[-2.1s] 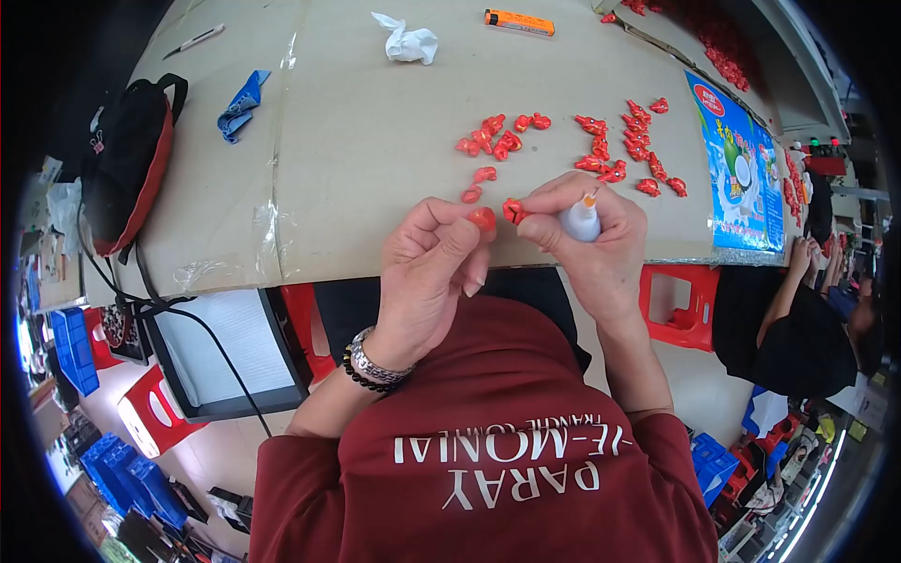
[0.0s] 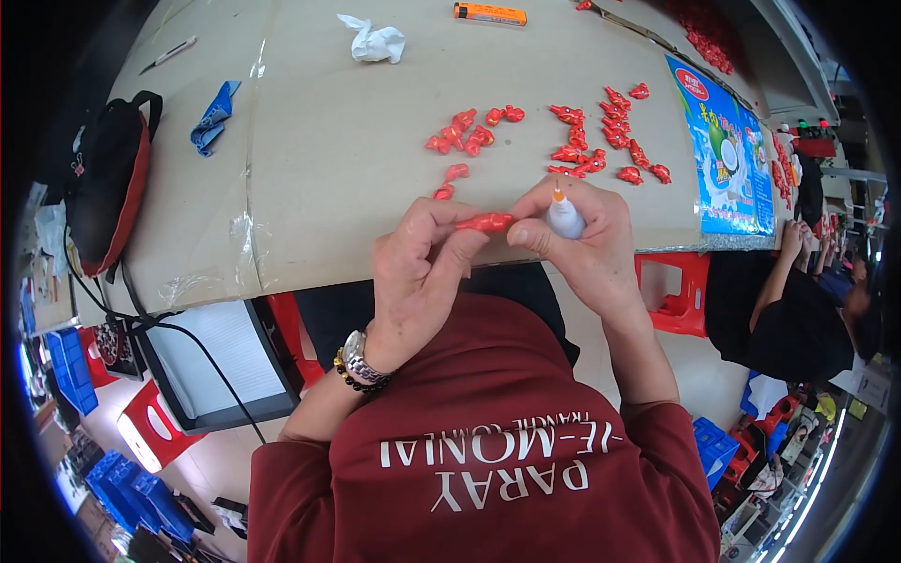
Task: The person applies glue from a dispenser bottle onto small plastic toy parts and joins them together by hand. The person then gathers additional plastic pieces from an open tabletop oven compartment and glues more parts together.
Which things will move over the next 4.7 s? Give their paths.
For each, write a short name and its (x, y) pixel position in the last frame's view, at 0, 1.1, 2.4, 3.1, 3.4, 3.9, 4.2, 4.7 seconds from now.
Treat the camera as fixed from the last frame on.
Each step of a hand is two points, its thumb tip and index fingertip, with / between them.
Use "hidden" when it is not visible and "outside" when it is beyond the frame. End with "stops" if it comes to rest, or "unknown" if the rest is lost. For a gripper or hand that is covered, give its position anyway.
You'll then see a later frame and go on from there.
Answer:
white glue bottle with orange nozzle: (565, 217) (563, 264) (573, 201) (570, 204) (573, 206) (560, 233) (550, 234) (550, 236)
red plastic toy head: (477, 222) (490, 236) hidden hidden hidden (500, 220) (486, 221) (478, 219)
left hand: (479, 228)/(474, 216) (492, 239)/(492, 225) (503, 205)/(489, 209) (513, 209)/(485, 215) (511, 213)/(482, 219) (494, 226)/(492, 219) (486, 224)/(487, 220) (479, 225)/(476, 211)
right hand: (512, 231)/(519, 218) (501, 245)/(513, 223) (525, 201)/(537, 194) (514, 201)/(524, 187) (524, 205)/(537, 195) (505, 227)/(516, 212) (497, 227)/(506, 206) (492, 226)/(504, 203)

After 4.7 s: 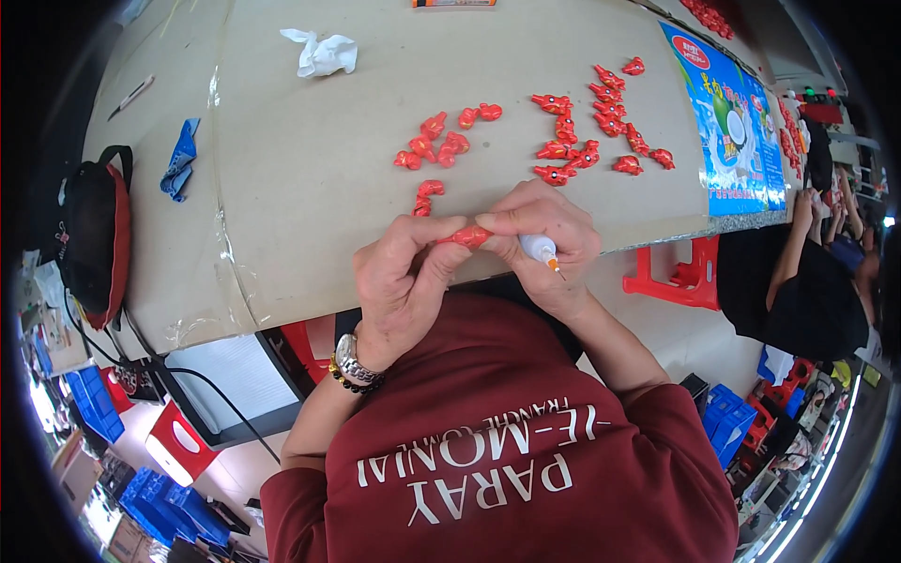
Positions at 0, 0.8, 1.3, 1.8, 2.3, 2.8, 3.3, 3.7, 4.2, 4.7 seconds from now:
left hand: (462, 243)/(457, 227) (461, 250)/(448, 239) (463, 248)/(454, 235) (456, 245)/(450, 236) (451, 248)/(436, 230) (456, 241)/(446, 229) (446, 241)/(449, 227) (449, 242)/(453, 234) (446, 241)/(454, 234) (447, 239)/(453, 241)

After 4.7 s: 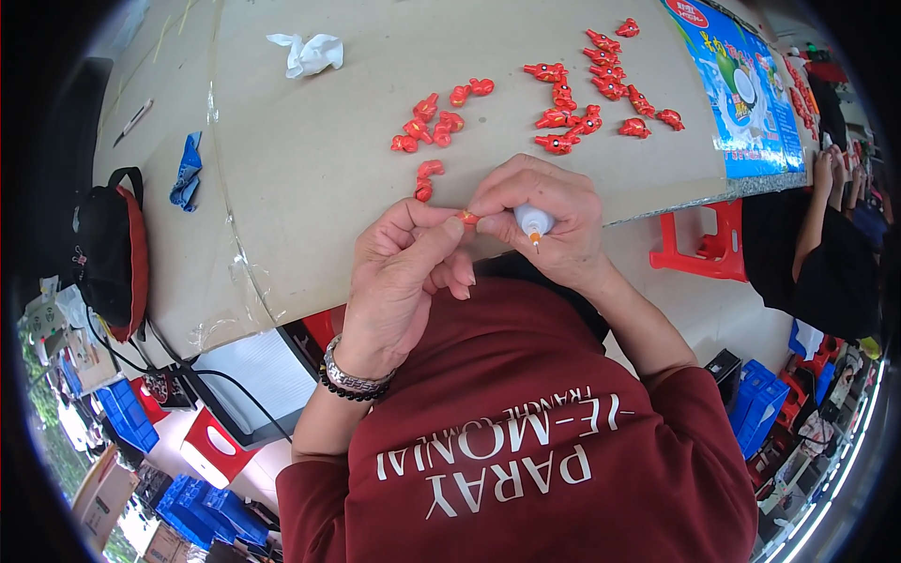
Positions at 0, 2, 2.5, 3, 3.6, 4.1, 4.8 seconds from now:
white glue bottle with orange nozzle: (534, 221) hidden hidden hidden (543, 239) (544, 247) (543, 231)

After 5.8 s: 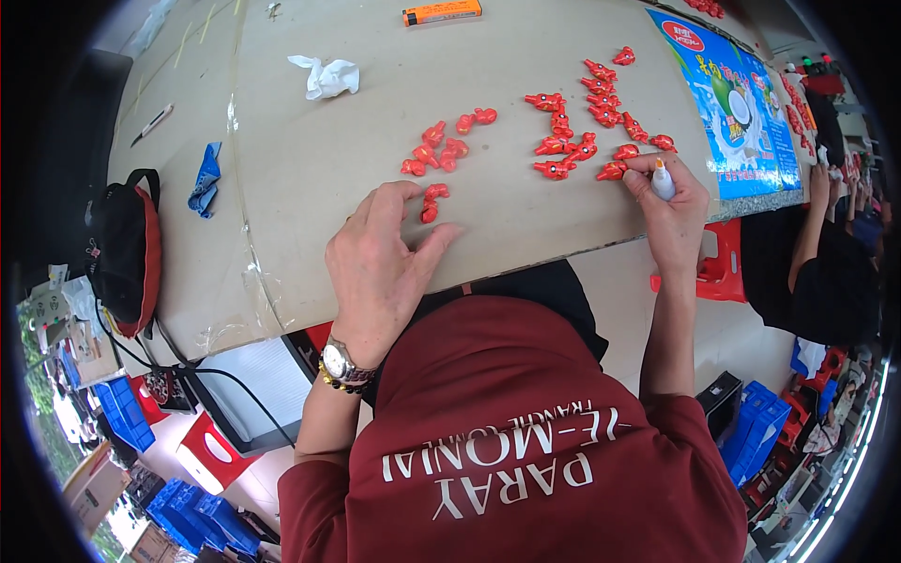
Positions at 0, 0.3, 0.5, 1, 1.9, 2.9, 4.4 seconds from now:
white glue bottle with orange nozzle: (662, 182) (665, 182) (673, 191) (537, 207) (555, 203) (536, 202) (477, 246)
small red plastic toy part: (429, 211) (425, 210) (420, 212) (416, 225) hidden hidden (422, 211)
red plastic toy head: (425, 155) (425, 155) (425, 155) (425, 155) (426, 153) (397, 226) (405, 242)
left hand: (449, 226)/(415, 196) (437, 221)/(412, 204) (426, 220)/(410, 208) (427, 229)/(409, 217) (445, 165)/(419, 157) (392, 227)/(410, 210) (395, 243)/(414, 233)
right hand: (629, 171)/(633, 165) (633, 170)/(637, 163) (634, 174)/(638, 165) (503, 207)/(499, 187) (522, 195)/(514, 175) (518, 228)/(525, 182) (502, 264)/(496, 252)

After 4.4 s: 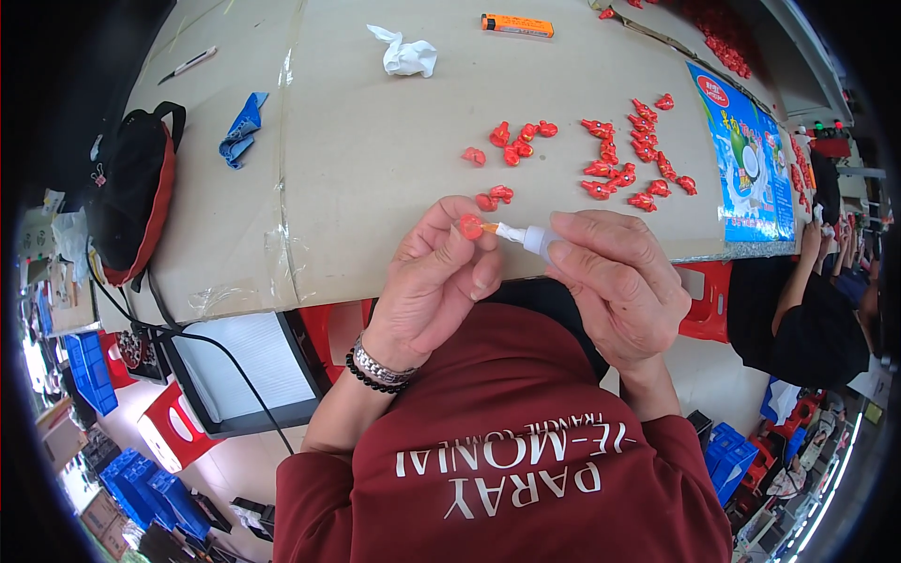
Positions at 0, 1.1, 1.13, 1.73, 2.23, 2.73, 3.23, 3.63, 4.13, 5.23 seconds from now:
left hand: (457, 227)/(473, 221) (465, 225)/(477, 213) (465, 224)/(476, 213) (469, 223)/(470, 210) (464, 224)/(459, 206) (464, 227)/(452, 207) (466, 229)/(451, 208) (449, 213)/(466, 210) (454, 216)/(479, 209) (450, 210)/(475, 214)

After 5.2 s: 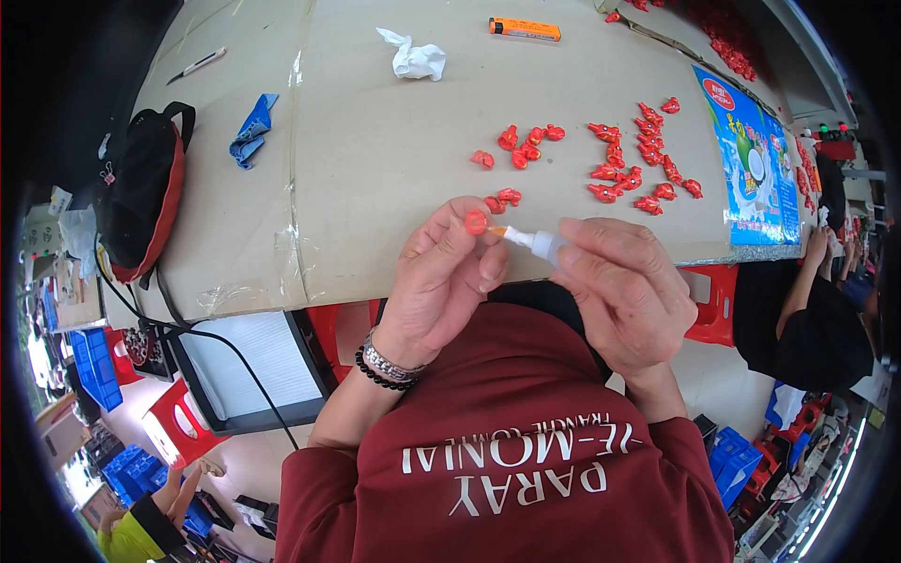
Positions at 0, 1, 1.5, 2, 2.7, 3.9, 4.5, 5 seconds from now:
white glue bottle with orange nozzle: (548, 246) (534, 228) (515, 230) (513, 224) (586, 182) (561, 229) (574, 225) (561, 218)
red plastic toy head: (476, 222) (441, 221) (450, 224) (453, 224) (439, 221) (471, 228) (471, 226) (445, 215)
red plastic toy body: (510, 197) (510, 197) (510, 197) (510, 197) (510, 197) (497, 227) (509, 217) hidden
left hand: (459, 213)/(483, 216) (427, 213)/(455, 218) (426, 217)/(459, 224) (428, 215)/(461, 228) (417, 218)/(443, 219) (451, 223)/(472, 218) (447, 219)/(469, 217) (420, 216)/(443, 207)
right hand: (566, 265)/(579, 246) (557, 242)/(548, 205) (543, 257)/(533, 216) (548, 255)/(539, 210) (550, 190)/(560, 174) (515, 235)/(515, 211) (531, 227)/(529, 205) (563, 217)/(558, 203)

